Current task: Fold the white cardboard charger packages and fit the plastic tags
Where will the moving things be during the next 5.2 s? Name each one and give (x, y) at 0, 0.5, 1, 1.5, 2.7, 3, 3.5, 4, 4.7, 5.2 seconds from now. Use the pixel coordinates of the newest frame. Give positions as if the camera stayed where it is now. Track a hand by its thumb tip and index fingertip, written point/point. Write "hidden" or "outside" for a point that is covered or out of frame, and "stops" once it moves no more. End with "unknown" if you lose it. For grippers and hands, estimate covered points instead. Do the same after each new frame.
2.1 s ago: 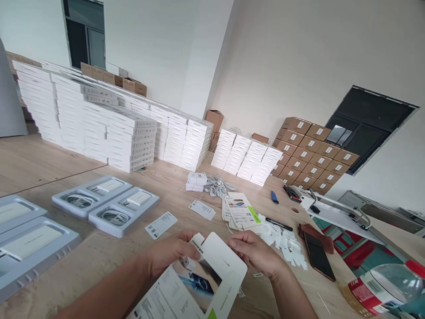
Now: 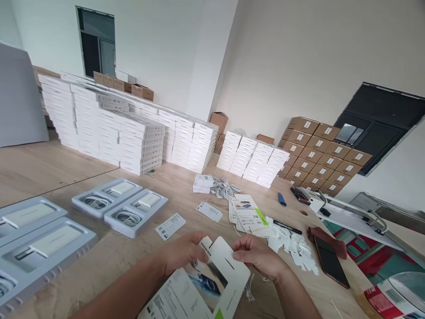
white printed cardboard charger package: (199, 285) (200, 287) (208, 278) (211, 283) (201, 290) (206, 289) (210, 294) (211, 295) (211, 293) (211, 287)
white plastic hang tag: hidden hidden hidden (283, 240) (222, 244) (225, 238) (222, 239) (220, 238) (223, 243) (220, 238)
left hand: (208, 261)/(216, 250) (209, 262)/(217, 252) (215, 251)/(218, 245) (215, 257)/(223, 244) (217, 241)/(215, 251) (221, 241)/(217, 251) (224, 250)/(225, 257) (222, 248)/(219, 258) (220, 253)/(217, 263) (218, 245)/(217, 251)
right hand: (233, 253)/(233, 251) (229, 267)/(224, 269) (255, 243)/(257, 250) (279, 245)/(277, 232) (236, 247)/(226, 248) (245, 239)/(235, 236) (232, 246)/(223, 242) (227, 250)/(220, 252) (248, 242)/(239, 243) (253, 245)/(247, 248)

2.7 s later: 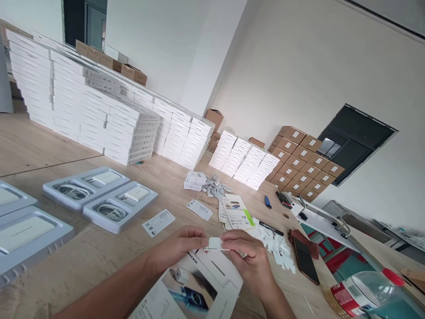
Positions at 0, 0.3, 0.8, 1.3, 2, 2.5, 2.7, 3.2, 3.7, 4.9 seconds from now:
white printed cardboard charger package: (191, 291) (194, 289) (199, 294) (199, 295) (199, 293) (199, 287) (202, 285) (203, 281) (202, 278) (206, 279)
white plastic hang tag: (214, 244) (216, 238) (214, 239) (212, 238) (213, 243) (211, 238) (215, 236) (231, 233) (216, 237) hidden
left hand: (211, 241)/(206, 250) (212, 240)/(207, 251) (216, 250)/(215, 257) (214, 248)/(210, 258) (210, 252)/(206, 263) (209, 245)/(207, 251) (215, 244)/(214, 251) (210, 245)/(212, 233) (208, 239)/(208, 237) (214, 251)/(216, 243)
right hand: (228, 247)/(219, 248) (237, 240)/(228, 236) (223, 246)/(215, 242) (218, 250)/(211, 252) (238, 243)/(229, 243) (242, 245)/(235, 248) (227, 241)/(224, 236) (235, 236)/(232, 239) (228, 247)/(219, 246) (226, 250)/(226, 230)

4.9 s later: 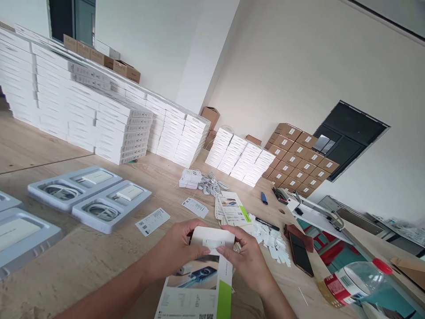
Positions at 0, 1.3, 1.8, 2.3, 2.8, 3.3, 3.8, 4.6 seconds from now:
white printed cardboard charger package: (199, 276) (200, 279) (196, 269) (186, 268) (195, 258) (203, 249) (205, 256) (196, 274)
left hand: (208, 248)/(210, 241) (213, 240)/(200, 244) unknown
right hand: (220, 247)/(221, 228) (223, 242)/(226, 247) (231, 229)/(232, 225) (214, 256)/(218, 234) (232, 235)/(228, 219) (221, 237)/(209, 232) (228, 239)/(229, 212) (228, 236)/(226, 236)

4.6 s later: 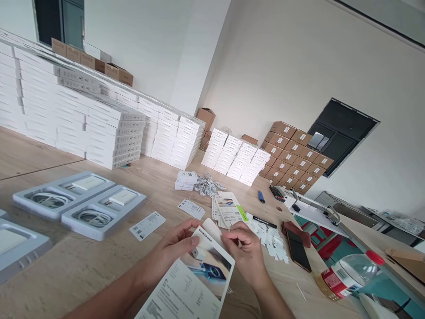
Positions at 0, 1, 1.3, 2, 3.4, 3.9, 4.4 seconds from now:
white printed cardboard charger package: (191, 276) (199, 282) (198, 282) (188, 272) (186, 298) (164, 298) hidden
small white printed leaflet: (147, 226) (147, 226) (147, 226) (147, 226) (131, 235) (176, 227) (214, 219)
left hand: (202, 234)/(207, 234) (205, 247)/(208, 229) (204, 247)/(210, 234) (194, 225)/(196, 218) (194, 304)/(215, 291) (190, 277)/(203, 267) unknown
right hand: (224, 236)/(222, 237) (218, 245)/(224, 253) (218, 246)/(224, 254) (225, 239)/(219, 235) (134, 246)/(137, 233) unknown

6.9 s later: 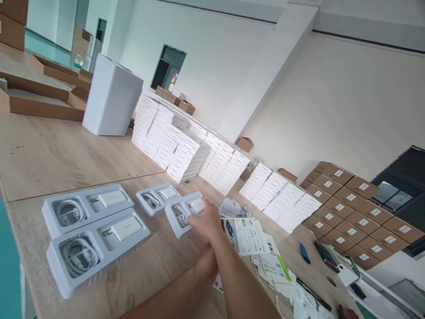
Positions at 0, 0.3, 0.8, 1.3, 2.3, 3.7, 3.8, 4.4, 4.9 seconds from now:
white printed cardboard charger package: (244, 237) (240, 235) (267, 249) (267, 250) (282, 256) (260, 297) stops
white plastic hang tag: hidden (216, 233) (229, 237) (230, 238) (245, 275) hidden hidden hidden hidden
plastic tray with charger and cable: (186, 214) (271, 230) (295, 255) (293, 255) hidden hidden hidden hidden hidden
left hand: (229, 238)/(226, 241) (231, 245)/(225, 237) (246, 255)/(242, 241) (249, 257)/(243, 249) (244, 235)/(249, 237) (251, 256)/(251, 248) (253, 262)/(254, 253) (252, 263)/(252, 244) (251, 258)/(251, 250)
right hand: (190, 217)/(202, 197) (270, 235)/(283, 223) (297, 259)/(311, 248) (296, 259)/(308, 250) (293, 251)/(298, 236) (271, 257)/(268, 262) (273, 257)/(269, 266) (262, 264)/(259, 270) (269, 265)/(261, 270)

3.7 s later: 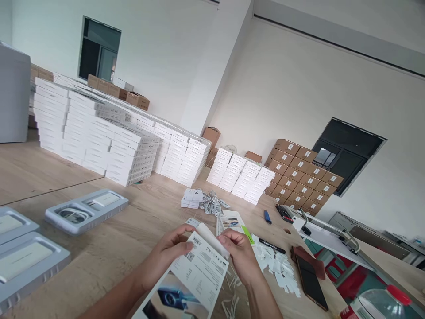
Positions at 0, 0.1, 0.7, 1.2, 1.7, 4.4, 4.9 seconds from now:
white printed cardboard charger package: (186, 284) (189, 286) (188, 285) (183, 286) (181, 280) (128, 123) (94, 97)
left hand: (195, 243)/(199, 236) (197, 248)/(202, 239) (197, 249)/(202, 230) (193, 246)/(198, 238) (188, 234)/(192, 225) (126, 125)/(123, 120) (146, 144)/(146, 135)
right hand: (219, 237)/(219, 242) (220, 236)/(220, 246) (209, 247)/(209, 253) (213, 246)/(208, 253) (218, 237)/(210, 240) unknown

